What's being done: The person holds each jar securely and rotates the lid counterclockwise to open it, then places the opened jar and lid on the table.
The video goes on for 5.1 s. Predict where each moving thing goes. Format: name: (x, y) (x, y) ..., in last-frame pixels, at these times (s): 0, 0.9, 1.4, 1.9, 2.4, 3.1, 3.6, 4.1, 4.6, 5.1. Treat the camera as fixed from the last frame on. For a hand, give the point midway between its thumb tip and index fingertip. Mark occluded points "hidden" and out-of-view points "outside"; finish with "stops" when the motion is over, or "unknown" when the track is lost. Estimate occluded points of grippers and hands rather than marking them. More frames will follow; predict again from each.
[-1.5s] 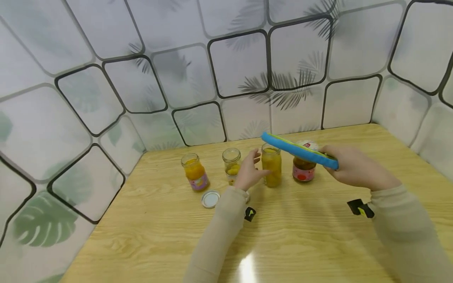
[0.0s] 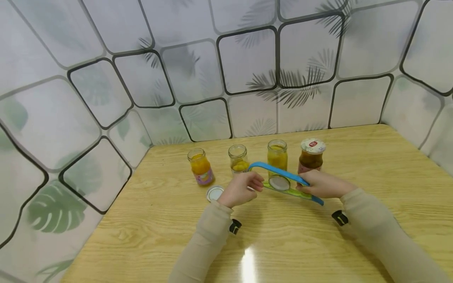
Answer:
blue and green jar opener: (285, 179) (287, 189) (287, 188) (287, 168) (299, 150) (314, 134) (314, 133) (315, 134) (314, 136) (313, 139)
gold lid with white inside: (280, 182) (282, 190) (285, 194) stops
left hand: (260, 187) (262, 187) (260, 185) (249, 177) (252, 180) (258, 184) (282, 179) (310, 164) (313, 154) (313, 156)
right hand: (299, 191) (297, 195) (298, 193) (302, 179) (314, 161) (331, 150) (334, 146) stops

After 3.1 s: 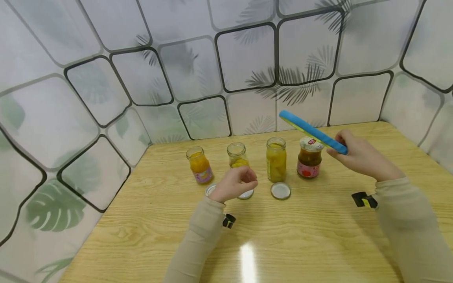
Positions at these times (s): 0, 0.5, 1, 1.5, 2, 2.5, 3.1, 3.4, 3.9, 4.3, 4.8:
blue and green jar opener: (313, 132) (313, 131) (314, 131) (313, 134) (312, 136) (314, 135) (308, 141) (298, 151) (284, 176) stops
brown jam jar with pink label: (309, 162) (309, 162) (311, 161) (311, 161) (312, 163) (314, 176) (286, 203) (270, 204) (265, 201) stops
white patterned lid with red logo: (311, 144) (311, 144) (312, 144) (311, 145) (311, 148) (317, 157) (286, 183) (268, 184) (264, 178) stops
left hand: (257, 182) (281, 177) (309, 162) (312, 152) (312, 154) (314, 168) (288, 192) (272, 194) (267, 191) stops
right hand: (330, 148) (333, 144) (334, 141) (335, 142) (334, 143) (336, 141) (328, 146) (319, 153) (307, 171) (306, 174) (305, 175)

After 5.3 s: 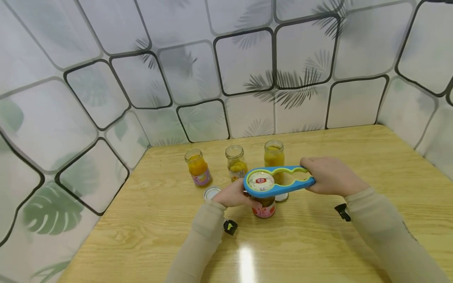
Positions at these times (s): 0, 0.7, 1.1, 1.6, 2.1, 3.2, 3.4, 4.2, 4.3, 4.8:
blue and green jar opener: (280, 182) (277, 178) (272, 178) (270, 178) (270, 180) (273, 184) (273, 184) (273, 190) (273, 190) (273, 184)
brown jam jar with pink label: (263, 204) (261, 200) (259, 198) (257, 198) (256, 200) (257, 206) (258, 207) (258, 215) (258, 215) (258, 207)
white patterned lid with red logo: (260, 182) (258, 175) (255, 173) (252, 174) (252, 176) (254, 182) (255, 183) (255, 190) (255, 190) (256, 183)
left hand: (264, 193) (267, 186) (265, 179) (262, 181) (264, 185) (265, 192) (265, 194) (261, 200) (262, 201) (262, 194)
right hand: (305, 179) (308, 178) (304, 182) (298, 186) (298, 187) (300, 186) (300, 186) (301, 189) (300, 190) (302, 186)

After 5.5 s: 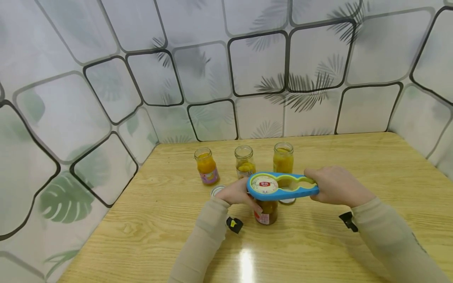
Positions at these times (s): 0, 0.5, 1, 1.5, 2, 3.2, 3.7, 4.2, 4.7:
blue and green jar opener: (282, 188) (282, 190) (282, 190) (282, 191) (282, 191) (285, 186) (306, 166) (324, 152) (333, 147)
brown jam jar with pink label: (266, 211) (266, 213) (266, 213) (266, 214) (265, 214) (266, 210) (279, 207) (314, 198) (329, 180)
white patterned lid with red logo: (264, 185) (264, 187) (264, 187) (263, 189) (263, 189) (266, 181) (286, 157) hidden hidden
left hand: (267, 196) (267, 198) (270, 198) (268, 199) (266, 199) (265, 197) (280, 199) (314, 192) (329, 176)
right hand: (311, 190) (310, 192) (310, 192) (310, 192) (310, 192) (313, 192) (333, 179) (349, 170) (356, 166)

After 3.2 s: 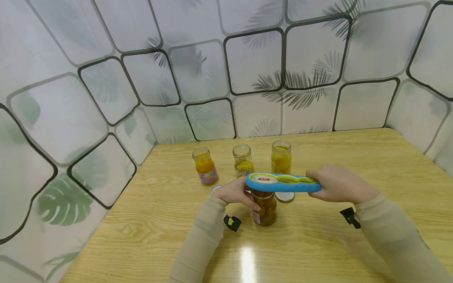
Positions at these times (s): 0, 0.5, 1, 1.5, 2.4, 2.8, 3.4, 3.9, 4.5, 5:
blue and green jar opener: (283, 184) (304, 164) (322, 149) (330, 144) (334, 141) (337, 141) (356, 183) (357, 182) (356, 198) (351, 201)
brown jam jar with pink label: (264, 208) (278, 205) (312, 196) (327, 177) (327, 167) stops
white patterned lid with red logo: (264, 179) (283, 155) hidden hidden hidden (314, 135) (324, 179) (326, 179) (324, 192) (319, 192)
left hand: (264, 195) (278, 197) (312, 189) (327, 173) (328, 164) (318, 167) (281, 192) (276, 192) stops
right hand: (311, 190) (330, 176) (347, 167) (354, 163) (355, 162) (357, 165) (375, 198) (377, 198) (375, 210) (371, 212)

